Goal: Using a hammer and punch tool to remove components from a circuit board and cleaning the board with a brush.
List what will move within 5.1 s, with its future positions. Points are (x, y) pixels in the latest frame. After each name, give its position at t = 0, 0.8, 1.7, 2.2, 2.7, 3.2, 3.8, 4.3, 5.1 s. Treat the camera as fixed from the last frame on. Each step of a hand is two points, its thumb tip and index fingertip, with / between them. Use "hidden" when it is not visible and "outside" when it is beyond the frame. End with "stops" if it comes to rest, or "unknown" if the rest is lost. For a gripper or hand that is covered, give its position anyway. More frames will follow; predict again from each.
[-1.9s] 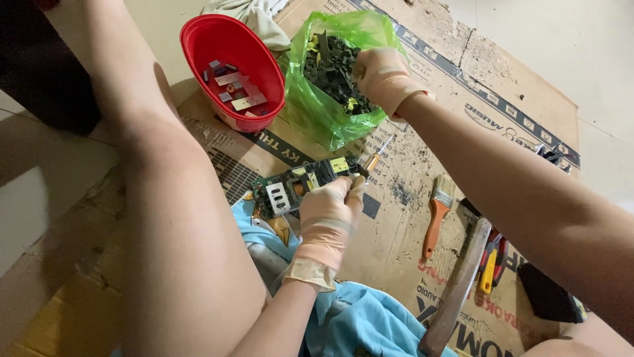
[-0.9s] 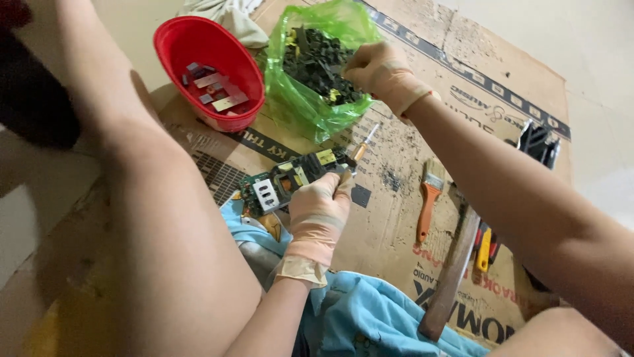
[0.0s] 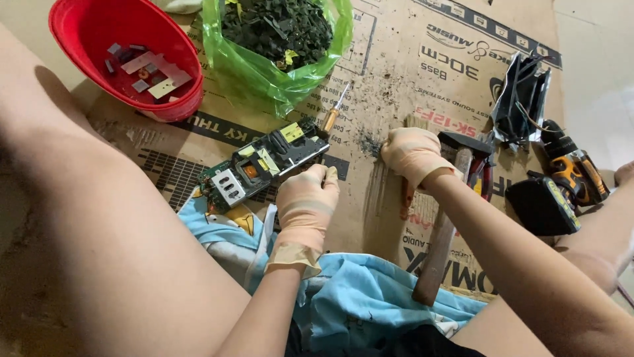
black debris crumbs: (369, 147) (369, 147) (354, 153) (362, 149) (356, 115) (324, 5) hidden hidden hidden
left hand: (333, 172)/(328, 177) (330, 171)/(327, 177) (327, 170)/(325, 176) (319, 169)/(318, 177) (326, 167)/(326, 174) (323, 164)/(319, 167) (321, 163)/(316, 169) (325, 167)/(327, 172) (326, 171)/(325, 178)
right hand: (385, 142)/(390, 145) (384, 140)/(376, 139) (355, 156)/(368, 152) (369, 159)/(373, 155) (357, 125)/(370, 129) outside/(322, 25) (336, 40)/(324, 30) (375, 112)/(383, 113) (362, 154)/(368, 147)

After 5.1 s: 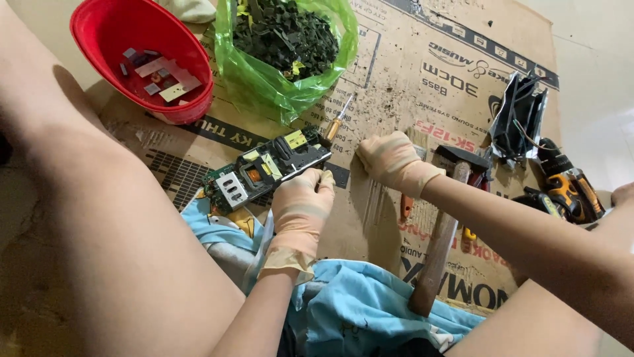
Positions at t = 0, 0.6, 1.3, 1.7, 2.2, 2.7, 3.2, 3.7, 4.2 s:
left hand: (328, 177)/(327, 183) (328, 175)/(327, 182) (323, 175)/(317, 176) (322, 173)/(317, 173) (323, 170)/(319, 175) (327, 167)/(329, 172) (333, 172)/(334, 179) (332, 173)/(333, 181) (330, 173)/(331, 176)
right hand: (364, 162)/(369, 155) (360, 142)/(367, 143) (330, 37)/(332, 46) (316, 44)/(308, 51) (317, 37)/(314, 27) (380, 115)/(375, 119) (372, 174)/(387, 167) (375, 166)/(384, 165) (367, 92)/(378, 93)

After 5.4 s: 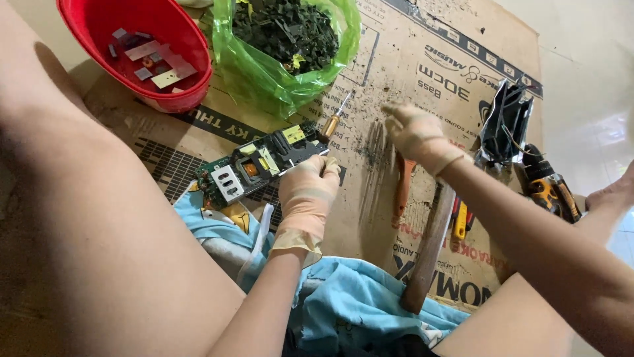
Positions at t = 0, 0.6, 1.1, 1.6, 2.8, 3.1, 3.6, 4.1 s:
left hand: (334, 165)/(334, 169) (335, 164)/(336, 171) (335, 164)/(337, 171) (334, 166)/(334, 171) (313, 164)/(309, 167) (313, 163)/(309, 166) (318, 160)/(319, 166) (319, 162)/(320, 168)
right hand: (386, 119)/(382, 115) (358, 151)/(370, 145) (385, 150)/(389, 143) (368, 158)/(378, 150) (324, 26)/(329, 54) (325, 44)/(317, 34) (341, 82)/(345, 76) (333, 97)/(340, 88)

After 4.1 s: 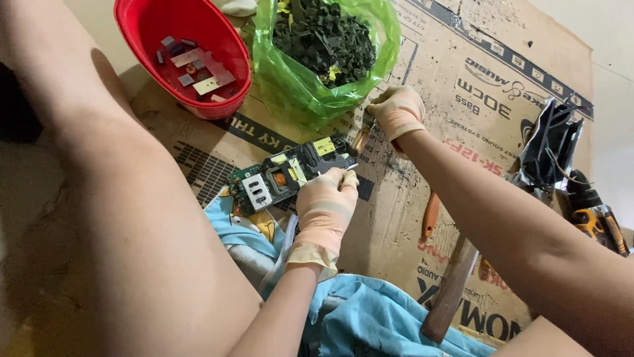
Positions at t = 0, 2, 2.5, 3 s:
left hand: (352, 176)/(352, 181) (388, 11)/(394, 10) outside (444, 88)/(436, 80)
right hand: (368, 111)/(376, 103) (446, 52)/(429, 25) (402, 32)/(394, 14) (457, 153)/(423, 121)

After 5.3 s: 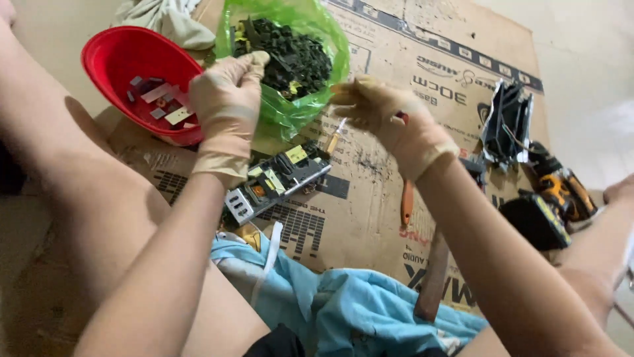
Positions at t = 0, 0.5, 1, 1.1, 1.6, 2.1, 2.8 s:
small metal component: hidden hidden (313, 31) (311, 18) (302, 21) (287, 22) (296, 38)
left hand: (262, 61)/(265, 61) (268, 87)/(272, 87) (291, 40)/(293, 28) (304, 33)/(302, 18) (302, 33)/(301, 23) (288, 28)/(294, 22) (302, 45)/(307, 44)
right hand: (358, 86)/(342, 95) (307, 76)/(303, 67) (317, 34)/(322, 39) (321, 21)/(323, 29) (313, 24)/(307, 14) outside/(329, 2) (303, 37)/(300, 31)

